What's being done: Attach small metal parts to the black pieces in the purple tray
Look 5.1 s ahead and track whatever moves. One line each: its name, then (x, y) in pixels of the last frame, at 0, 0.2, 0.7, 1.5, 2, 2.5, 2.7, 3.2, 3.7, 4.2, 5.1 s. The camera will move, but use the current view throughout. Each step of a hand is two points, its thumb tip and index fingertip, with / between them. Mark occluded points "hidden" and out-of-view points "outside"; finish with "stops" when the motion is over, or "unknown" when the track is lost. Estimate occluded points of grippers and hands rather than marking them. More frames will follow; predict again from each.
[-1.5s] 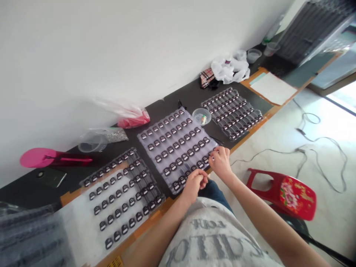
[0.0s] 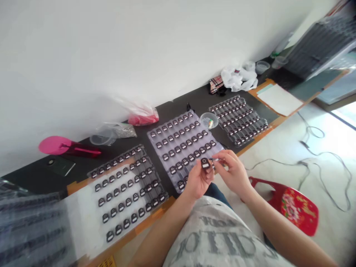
black plastic piece with white label: (205, 162) (204, 163) (201, 164) (207, 153) (211, 150) (212, 150) (211, 151) (211, 148) (212, 146) (215, 145) (223, 140)
small metal part: hidden hidden hidden hidden (215, 151) (221, 149) (220, 149) (221, 146) (223, 143) (226, 138) (234, 132)
left hand: (199, 158)/(210, 165) (199, 159)/(209, 165) (196, 159)/(204, 167) (211, 156)/(210, 156) (208, 146)/(211, 152) (208, 147)/(215, 150) (206, 147)/(213, 150) (206, 145)/(214, 147) (207, 144)/(216, 145) (210, 143)/(218, 143) (218, 138)/(225, 140)
right hand: (215, 163)/(213, 158) (214, 160)/(210, 157) (210, 161)/(205, 160) (211, 147)/(207, 148) (218, 141)/(216, 142) (223, 138)/(221, 139) (222, 138)/(220, 138) (220, 140)/(218, 136) (223, 138)/(220, 133) (229, 138)/(223, 129) (238, 131)/(231, 123)

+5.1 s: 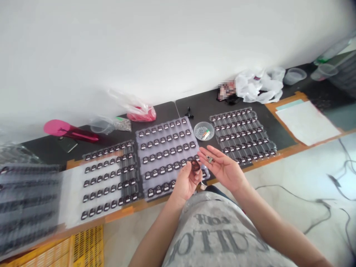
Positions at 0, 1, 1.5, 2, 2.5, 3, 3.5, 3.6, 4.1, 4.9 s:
black plastic piece with white label: (195, 165) (201, 166) (204, 166) (204, 165) (203, 173) (199, 175) (194, 191) (194, 195) (197, 198) (198, 193)
small metal part: (210, 159) (215, 160) (217, 162) (219, 158) (217, 157) (209, 151) stops
left hand: (190, 161)/(199, 165) (196, 162)/(204, 165) (198, 162)/(208, 165) (199, 162)/(208, 165) (196, 169)/(207, 171) (193, 172)/(203, 174) (188, 187)/(197, 189) (189, 191)/(199, 194) (191, 194)/(201, 197) (192, 189)/(201, 192)
right hand: (215, 159)/(210, 147) (214, 156)/(213, 150) (215, 157)/(215, 152) (218, 154)/(216, 148) (214, 154)/(214, 150) (208, 148)/(209, 146) (207, 147)/(206, 146) (207, 147)/(206, 146) (207, 147)/(206, 146) (212, 150)/(212, 146)

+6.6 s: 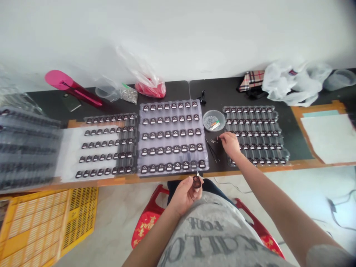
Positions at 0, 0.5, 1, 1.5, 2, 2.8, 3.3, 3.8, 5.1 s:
black plastic piece with white label: (196, 182) (197, 182) (195, 177) (196, 174) (197, 169) (203, 168) (203, 165) stops
left hand: (192, 176)/(201, 183) (192, 176)/(201, 182) (191, 172)/(199, 176) (193, 168)/(202, 173) (191, 163)/(203, 168) (201, 174)/(203, 175) (201, 169)/(200, 170) (198, 167)/(199, 170) (201, 169)/(200, 169)
right hand: (223, 139)/(219, 139) (220, 138)/(218, 137) (221, 139)/(219, 137) (223, 138)/(220, 136) (213, 161)/(209, 158) (205, 163)/(202, 162) (205, 159)/(203, 158) (214, 163)/(209, 162) (208, 165)/(203, 165)

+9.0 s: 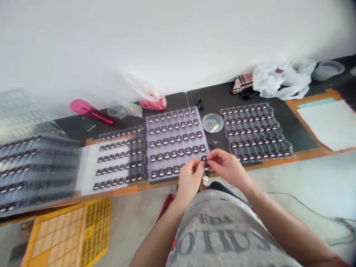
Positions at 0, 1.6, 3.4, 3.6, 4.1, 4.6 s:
right hand: (209, 162)/(208, 160) (210, 160)/(208, 165) (211, 164)/(208, 167) (212, 165)/(210, 169) (210, 165)/(208, 168) (208, 164)/(205, 164)

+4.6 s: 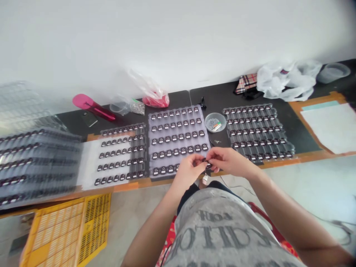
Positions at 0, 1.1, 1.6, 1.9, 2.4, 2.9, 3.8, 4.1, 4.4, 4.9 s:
left hand: (208, 163)/(206, 161) (209, 165)/(210, 159) (209, 163)/(210, 158) (209, 163)/(210, 157) (209, 164)/(210, 158) (206, 163)/(207, 156) (205, 166)/(205, 158) (199, 166)/(199, 159) (198, 167)/(198, 160) (198, 169)/(197, 162)
right hand: (211, 162)/(208, 162) (217, 163)/(215, 163) (218, 163)/(214, 162) (218, 163)/(215, 162) (218, 164)/(215, 164) (214, 165)/(211, 159) (212, 169)/(207, 159) (227, 154)/(226, 151) (222, 143)/(219, 142) (220, 141)/(217, 141)

